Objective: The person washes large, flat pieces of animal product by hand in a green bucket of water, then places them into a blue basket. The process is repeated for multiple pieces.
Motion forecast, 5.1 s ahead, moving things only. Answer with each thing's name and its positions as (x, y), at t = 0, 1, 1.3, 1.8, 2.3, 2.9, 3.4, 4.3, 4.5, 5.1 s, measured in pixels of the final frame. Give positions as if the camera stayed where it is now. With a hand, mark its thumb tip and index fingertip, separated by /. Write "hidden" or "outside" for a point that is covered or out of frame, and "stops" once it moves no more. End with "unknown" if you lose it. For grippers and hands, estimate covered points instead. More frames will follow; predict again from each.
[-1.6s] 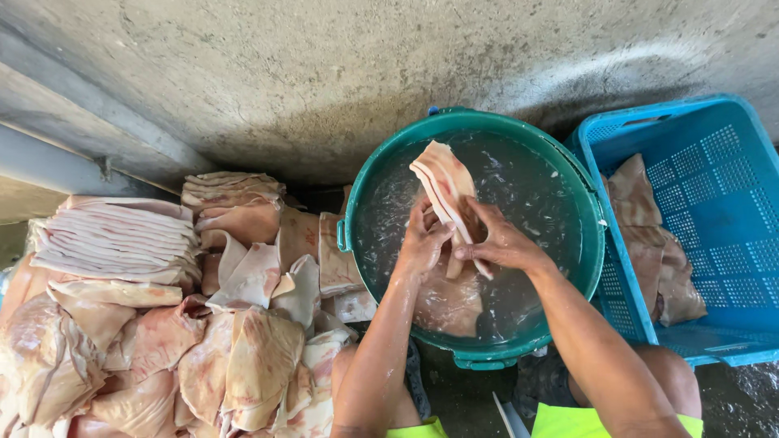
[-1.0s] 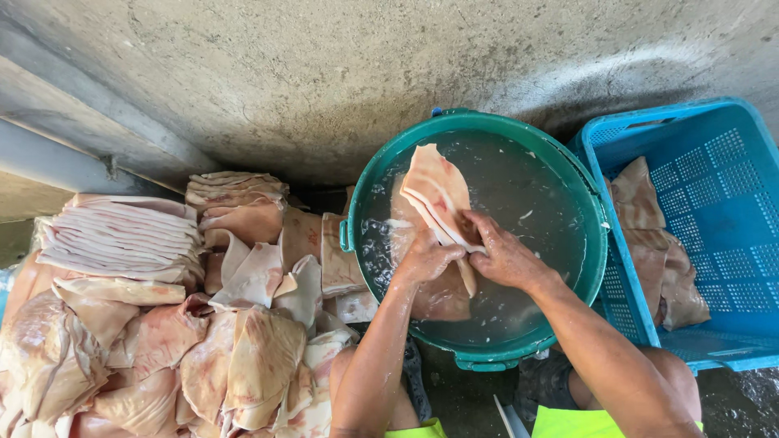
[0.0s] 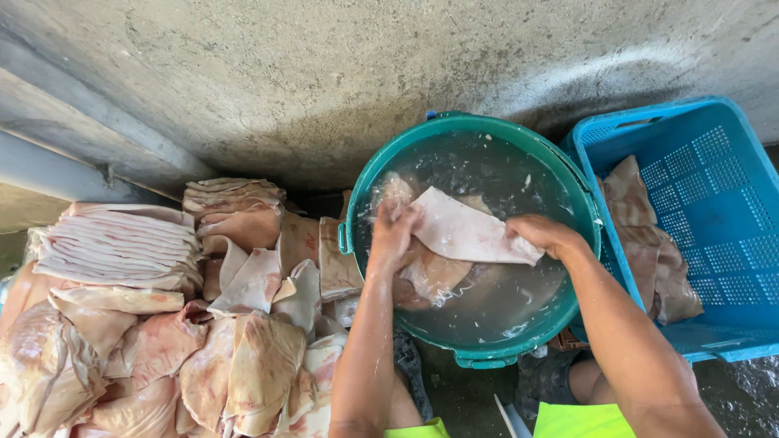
tapered pork skin piece: (469, 231) (443, 218) (448, 223) (431, 218) (400, 215) (390, 208) (434, 307) (408, 291) (408, 294) (415, 303)
squarish yellowish pork skin piece: (438, 268) (438, 268) (438, 268) (438, 268) (438, 268) (460, 170) (401, 230) (375, 218) (373, 223) (386, 231)
left hand: (411, 215)/(393, 202) (418, 219)/(413, 207) (420, 214)/(418, 204) (427, 213)/(424, 206) (382, 203)/(389, 201) (351, 204)/(373, 199) (393, 211)/(395, 203) (356, 210)/(348, 195) (349, 212)/(347, 199) (354, 216)/(360, 201)
right hand: (510, 229)/(501, 229) (450, 260)/(437, 230) (483, 240)/(474, 211) (467, 213)/(456, 209) (473, 201)/(480, 193) (490, 163)/(495, 148) (415, 240)/(411, 206) (420, 236)/(424, 224) (414, 237)/(413, 236) (398, 230)/(389, 234)

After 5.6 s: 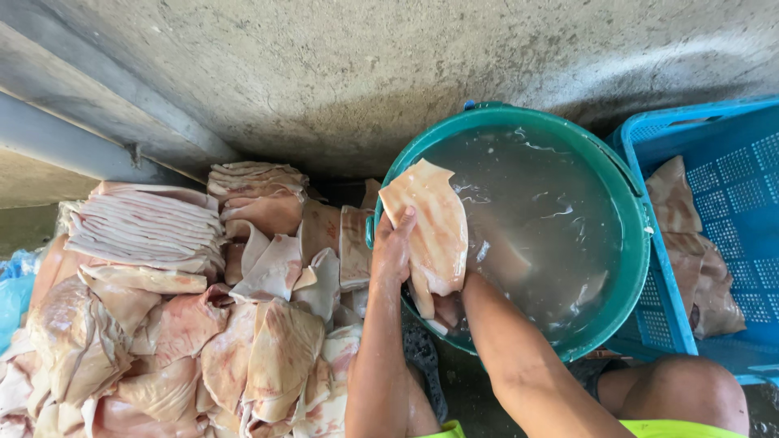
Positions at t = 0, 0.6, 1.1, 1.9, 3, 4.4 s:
tapered pork skin piece: (446, 309) (458, 306) (484, 157) (621, 123) (692, 154) (689, 228)
squarish yellowish pork skin piece: (431, 227) (450, 223) (472, 224) (567, 181) (633, 196) (686, 222)
long orange pork skin piece: (502, 253) (467, 162) (481, 145) (603, 88) (689, 106) (695, 180)
left hand: (411, 208)/(408, 195) (428, 211)/(423, 194) (458, 216)/(444, 195) (558, 193)/(517, 163) (620, 211)/(585, 177) (678, 219)/(666, 210)
right hand: (417, 233)/(408, 231) (469, 200)/(460, 191) (484, 235)/(488, 168) (581, 200)/(604, 146) (649, 217)/(667, 179) (715, 224)/(721, 195)

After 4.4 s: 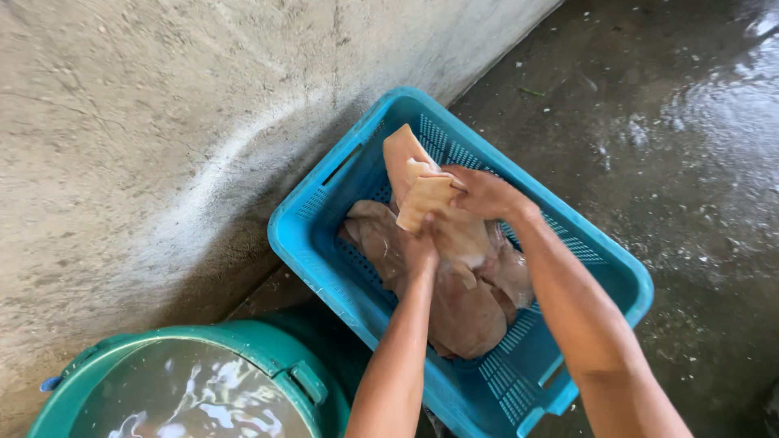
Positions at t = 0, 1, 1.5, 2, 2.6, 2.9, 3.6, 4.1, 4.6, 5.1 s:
squarish yellowish pork skin piece: (438, 209) (445, 230) (425, 232) stops
long orange pork skin piece: (411, 168) (416, 194) (405, 193) (405, 193) hidden hidden hidden hidden hidden hidden
left hand: (430, 212)/(419, 204) (431, 225)/(426, 194) (382, 267)/(380, 236) outside/(211, 436) outside outside outside outside outside outside
right hand: (455, 198)/(440, 164) (441, 229)/(445, 198) (385, 270)/(379, 233) outside/(191, 421) outside outside outside/(265, 420) outside/(209, 422) outside/(252, 430) outside/(250, 386)

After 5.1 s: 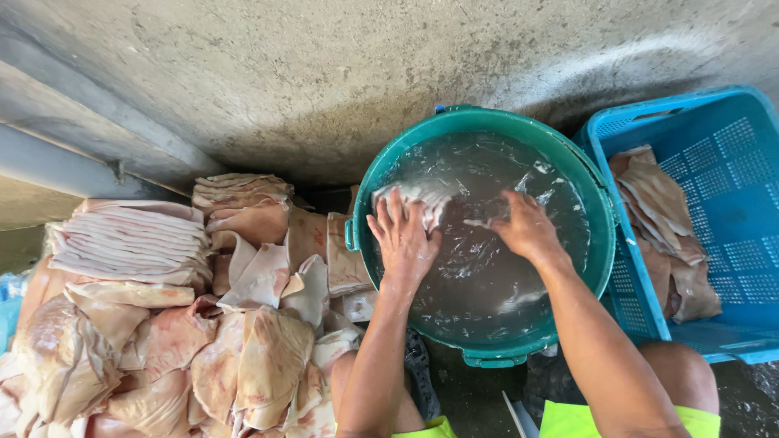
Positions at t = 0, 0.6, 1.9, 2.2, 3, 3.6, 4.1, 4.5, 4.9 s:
stack of pork skin slices: (416, 207) (417, 211) (410, 222) stops
small bundle of pink pork skin: hidden hidden (467, 192) (457, 225) (461, 226) (480, 232) (476, 252) (467, 221) (463, 236)
rectangular pink pork skin piece: hidden hidden hidden hidden hidden hidden hidden (498, 238) (508, 212)
left hand: (434, 232)/(420, 203) (428, 229)/(435, 204) (487, 235)/(470, 204) (464, 237)/(464, 226) (466, 239)/(453, 217) (458, 218)/(474, 224) (485, 262)/(472, 235) (459, 228)/(467, 220) (437, 214)/(468, 214)
right hand: (490, 228)/(505, 197) (489, 221)/(493, 217) (480, 219)/(485, 202) (485, 261)/(484, 238) (527, 285)/(527, 285) (508, 173)/(501, 178) (485, 239)/(489, 210) (515, 245)/(500, 236) (532, 178)/(516, 180)

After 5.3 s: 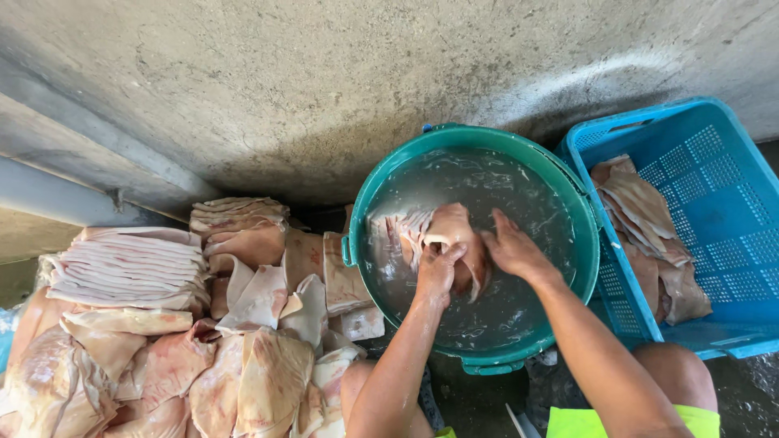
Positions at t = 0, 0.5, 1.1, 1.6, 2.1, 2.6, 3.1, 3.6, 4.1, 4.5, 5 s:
small bundle of pink pork skin: (455, 243) (461, 256) (466, 232) (497, 205) (528, 186) (544, 199) (593, 191) (723, 259) (629, 235) (583, 214) (616, 182)
rectangular pink pork skin piece: (455, 231) (450, 235) (460, 213) (491, 208) (522, 191) (538, 204) (586, 195) (722, 265) (629, 235) (583, 214) (616, 182)
left hand: (462, 241)/(453, 228) (452, 248)/(451, 234) (465, 239)/(462, 220) (479, 223)/(474, 204) (505, 211)/(500, 190) (521, 215)/(516, 195) (568, 203)/(564, 181) (687, 274)/(694, 250) (603, 239)/(599, 233) (580, 231)/(588, 197) (623, 207)/(633, 184)
right hand: (481, 231)/(493, 209) (460, 232)/(459, 216) (477, 228)/(479, 190) (502, 219)/(498, 195) (533, 203)/(530, 176) (551, 210)/(548, 180) (596, 201)/(596, 170) (717, 272)/(719, 252) (616, 249)/(608, 235) (586, 239)/(597, 218) (620, 213)/(621, 203)

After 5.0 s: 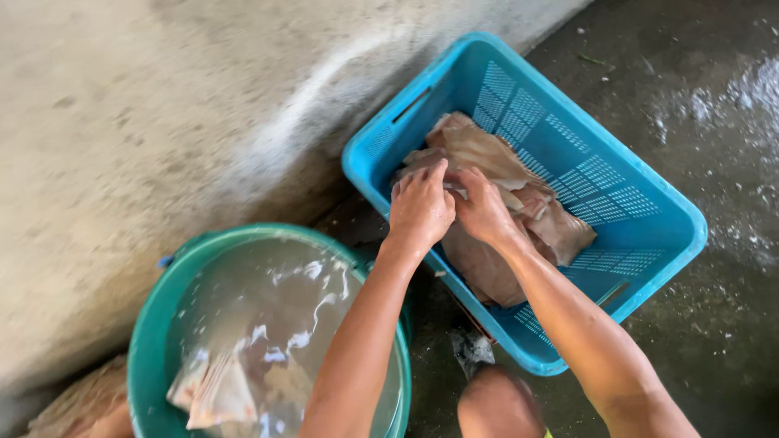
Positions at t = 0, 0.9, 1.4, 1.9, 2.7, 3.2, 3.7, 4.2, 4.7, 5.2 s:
stack of pork skin slices: (217, 387) (208, 387) (225, 376) (231, 370) (233, 362) (217, 378) (212, 392) (214, 392) (223, 384) (215, 395)
folded orange and white pork skin piece: hidden hidden hidden hidden hidden hidden hidden hidden (374, 273) (277, 342)
left hand: (445, 191)/(442, 159) (221, 396)/(210, 381) (241, 397)/(210, 384) (246, 382)/(218, 379) (259, 385)/(233, 370) (248, 379)/(234, 357) (238, 377)/(235, 372) (249, 379)/(235, 371) (260, 367)/(242, 362) (271, 387)/(233, 337)
right hand: (449, 194)/(447, 179) (246, 406)/(229, 365) (266, 358)/(273, 340) (263, 350)/(274, 319) (271, 334)/(278, 318) (339, 262)/(344, 234) (407, 262)/(407, 243) (399, 263)/(398, 240) (351, 266)/(345, 231) (277, 327)/(270, 309)

